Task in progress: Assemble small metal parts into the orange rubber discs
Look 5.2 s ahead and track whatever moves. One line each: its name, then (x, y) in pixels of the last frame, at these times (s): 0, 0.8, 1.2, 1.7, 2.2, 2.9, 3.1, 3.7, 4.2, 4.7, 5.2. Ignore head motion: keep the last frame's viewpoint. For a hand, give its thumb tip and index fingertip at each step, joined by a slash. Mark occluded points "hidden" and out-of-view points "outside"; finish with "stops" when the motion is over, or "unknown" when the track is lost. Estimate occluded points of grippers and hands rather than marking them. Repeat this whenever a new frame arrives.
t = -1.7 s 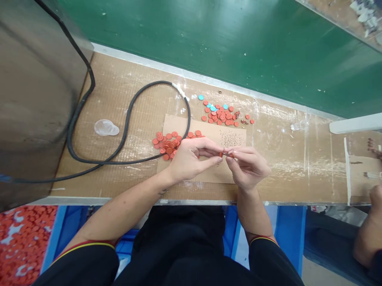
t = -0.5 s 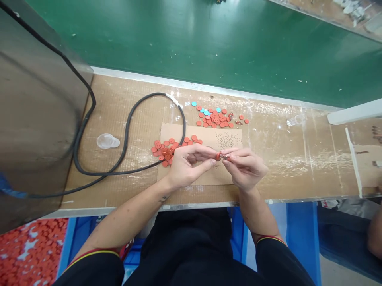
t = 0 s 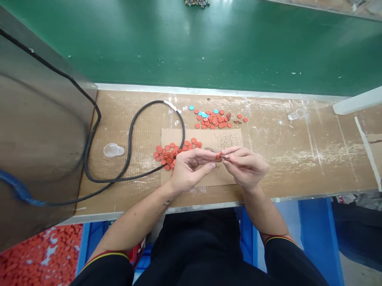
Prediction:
orange disc with small metal part attached: (222, 157) (225, 167) (226, 166) (227, 164) (223, 167) (224, 169) (224, 169) (225, 183) (227, 187) (228, 186) (227, 183)
left hand: (219, 166)/(218, 159) (218, 173)/(223, 168) (216, 174)/(224, 166) (215, 172)/(229, 162) (219, 174)/(221, 168) (219, 176)/(221, 167) (219, 176)/(221, 167) (223, 191)/(226, 173) (225, 197)/(230, 178) (226, 195)/(231, 179) (227, 193)/(232, 178)
right hand: (221, 161)/(226, 163) (227, 171)/(237, 169) (225, 172)/(236, 170) (228, 168)/(232, 167) (225, 170)/(234, 167) (222, 175)/(233, 167) (222, 176)/(232, 166) (226, 190)/(225, 181) (232, 194)/(231, 191) (231, 192)/(230, 189) (232, 187)/(232, 190)

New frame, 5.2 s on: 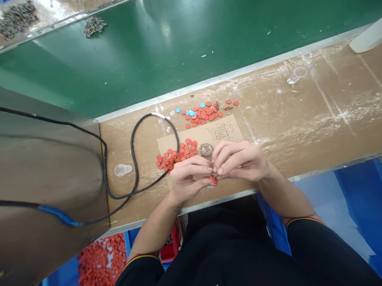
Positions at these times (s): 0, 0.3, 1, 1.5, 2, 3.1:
orange disc with small metal part attached: (214, 178) (214, 178) (229, 157) (230, 138) (242, 123) (253, 116)
left hand: (219, 187)/(217, 171) (219, 187)/(217, 172) (192, 160)/(189, 151) (185, 142)/(191, 136) (189, 147)/(193, 140) (192, 159)/(193, 162)
right hand: (219, 180)/(218, 184) (221, 178)/(220, 185) (230, 159)/(233, 146) (233, 141)/(234, 134) (243, 127)/(241, 117) (255, 118)/(256, 107)

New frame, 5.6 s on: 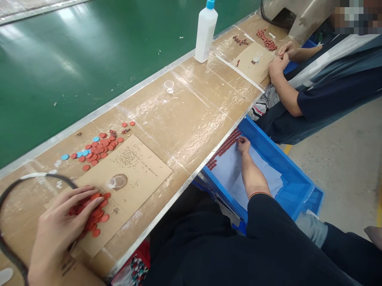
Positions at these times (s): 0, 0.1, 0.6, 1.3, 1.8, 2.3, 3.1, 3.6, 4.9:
left hand: (99, 196)/(98, 194) (100, 196)/(100, 193) (96, 195)/(98, 195) (68, 197)/(75, 188) (59, 201)/(70, 194) (88, 197)/(100, 195) (97, 196)/(107, 192) (93, 197)/(102, 189) (98, 190)/(108, 188)
right hand: (237, 136)/(239, 135) (238, 135)/(240, 135) (250, 132)/(251, 129) (128, 128)/(127, 130) (127, 120)/(126, 119) (122, 123)/(119, 126) (119, 126)/(115, 129) (119, 126)/(120, 128) (120, 125)/(120, 128)

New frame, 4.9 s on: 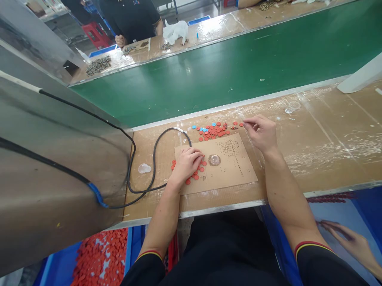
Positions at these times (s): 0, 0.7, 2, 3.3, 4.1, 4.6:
left hand: (201, 156)/(203, 159) (205, 159)/(207, 159) (185, 151)/(187, 149) (183, 150)/(182, 146) (181, 146)/(182, 145) (181, 145)/(179, 146)

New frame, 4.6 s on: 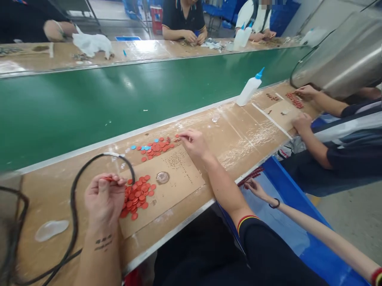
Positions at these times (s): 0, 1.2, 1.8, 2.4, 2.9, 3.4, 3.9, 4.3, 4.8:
left hand: (104, 180)/(108, 179) (99, 182)/(105, 179) (108, 178)/(110, 169) (103, 178)/(111, 171) (108, 178)/(112, 173) (108, 178)/(108, 172) (119, 173)/(105, 170) (119, 175)/(105, 170) (102, 185)/(98, 175)

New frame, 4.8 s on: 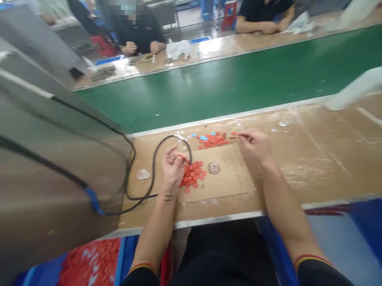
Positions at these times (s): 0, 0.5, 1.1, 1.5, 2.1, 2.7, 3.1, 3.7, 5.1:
orange rubber disc: (181, 157) (179, 156) (179, 156) (179, 156) (179, 156) (179, 155) (186, 156) (181, 158) (213, 190)
left hand: (181, 157)/(176, 149) (178, 156)/(176, 145) (178, 156)/(176, 147) (178, 157)/(175, 147) (177, 157)/(176, 144) (180, 156)/(173, 147) (185, 156)/(176, 146) (181, 159)/(173, 151) (197, 167)/(199, 168)

